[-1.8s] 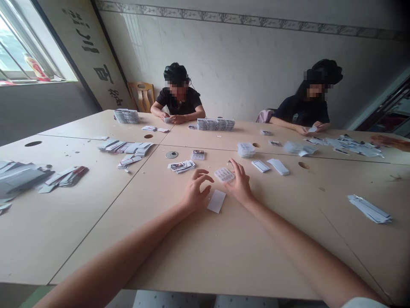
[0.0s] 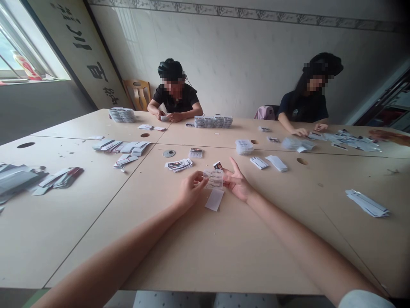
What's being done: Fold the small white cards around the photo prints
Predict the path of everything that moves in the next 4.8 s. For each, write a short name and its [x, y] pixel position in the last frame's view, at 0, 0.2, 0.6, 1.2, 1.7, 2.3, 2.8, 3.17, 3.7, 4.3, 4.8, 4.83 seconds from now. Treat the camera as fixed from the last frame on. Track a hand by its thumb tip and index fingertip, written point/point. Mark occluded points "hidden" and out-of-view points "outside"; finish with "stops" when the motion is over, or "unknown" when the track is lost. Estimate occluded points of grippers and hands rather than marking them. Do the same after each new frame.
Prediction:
clear plastic compartment case: [214, 178] [214, 179] [213, 183] [214, 187] stops
left hand: [208, 178]/[206, 180] [208, 180]/[206, 174] [211, 185]/[210, 178] [212, 190]/[210, 183] [215, 192]/[211, 185] [217, 194]/[212, 187] [215, 192]/[215, 183] stops

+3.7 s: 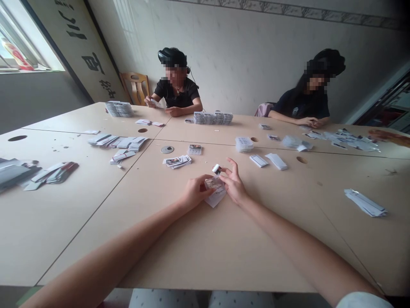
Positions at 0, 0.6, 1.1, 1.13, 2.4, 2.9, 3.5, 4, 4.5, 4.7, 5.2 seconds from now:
left hand: [214, 189]/[214, 180] [214, 189]/[215, 180] [215, 188]/[215, 180] [215, 187]/[215, 180] [217, 186]/[215, 175] [220, 198]/[219, 175] [220, 197]/[219, 176] [218, 193]/[218, 175] [218, 192]/[218, 175] [218, 191]/[217, 174] [217, 187]/[216, 172]
right hand: [220, 175]/[227, 159] [223, 178]/[228, 159] [222, 179]/[226, 160] [223, 180]/[226, 160] [217, 180]/[220, 163] [217, 183]/[222, 165] stops

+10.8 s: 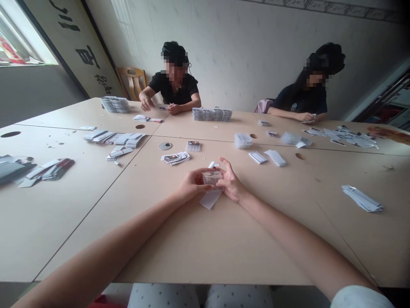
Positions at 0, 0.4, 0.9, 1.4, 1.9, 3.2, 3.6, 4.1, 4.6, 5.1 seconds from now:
small photo print label: [213, 165] [212, 165] [212, 165] [219, 163] [227, 164] [234, 153] [234, 152] [230, 155] [227, 156] [231, 156]
left hand: [216, 187]/[216, 170] [216, 187]/[216, 170] [216, 187]/[216, 171] [215, 182]/[214, 169] [210, 178]/[207, 165] [220, 202]/[228, 191] [225, 208]/[233, 199] [227, 205]/[230, 206] [227, 205]/[225, 209] [200, 167]/[196, 172]
right hand: [217, 184]/[220, 158] [217, 184]/[220, 158] [215, 182]/[219, 160] [222, 167]/[220, 165] [228, 161]/[227, 169] [231, 174]/[247, 149] [234, 171]/[248, 149] [236, 166]/[241, 153] [232, 170]/[234, 156] [230, 163]/[229, 157]

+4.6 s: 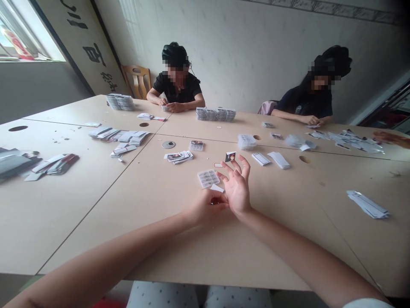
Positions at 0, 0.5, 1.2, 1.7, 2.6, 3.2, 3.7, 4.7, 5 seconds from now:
small photo print label: [230, 157] [234, 157] [233, 159] [226, 166] [223, 173] [225, 175] [225, 173] stops
clear plastic compartment case: [208, 179] [208, 179] [208, 179] [209, 177] [201, 174] [201, 174] [202, 172] [209, 173] [208, 172]
left hand: [229, 205]/[227, 210] [203, 167]/[198, 171] [208, 175]/[206, 156] [210, 181]/[207, 165] [206, 176]/[203, 166] [206, 176]/[203, 166] [204, 168]/[201, 164] [209, 174]/[203, 165] [210, 175]/[203, 164]
right hand: [235, 170]/[238, 156] [233, 164]/[232, 158] [231, 165]/[235, 159] [231, 165]/[234, 161] [226, 165]/[224, 171] [221, 169]/[222, 173] [218, 172]/[222, 170] [221, 172]/[224, 169] [217, 176]/[225, 169]

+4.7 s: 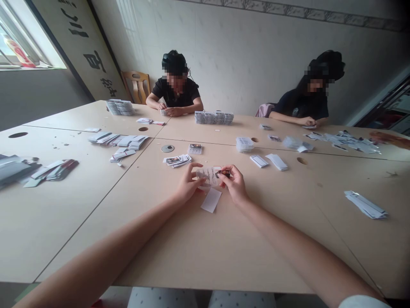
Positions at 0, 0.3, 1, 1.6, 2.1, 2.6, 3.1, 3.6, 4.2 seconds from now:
small photo print label: [224, 174] [223, 175] [218, 172] [221, 178] [217, 181] stops
clear plastic compartment case: [208, 176] [208, 176] [209, 176] [210, 181] [213, 186] stops
left hand: [208, 177]/[202, 168] [209, 178]/[202, 168] [207, 179]/[200, 167] [210, 177]/[205, 172] [211, 175]/[212, 176] [211, 175]/[213, 179] stops
right hand: [220, 175]/[223, 172] [216, 179]/[224, 172] [222, 179]/[220, 169] [218, 175]/[220, 177] [216, 178]/[216, 179] stops

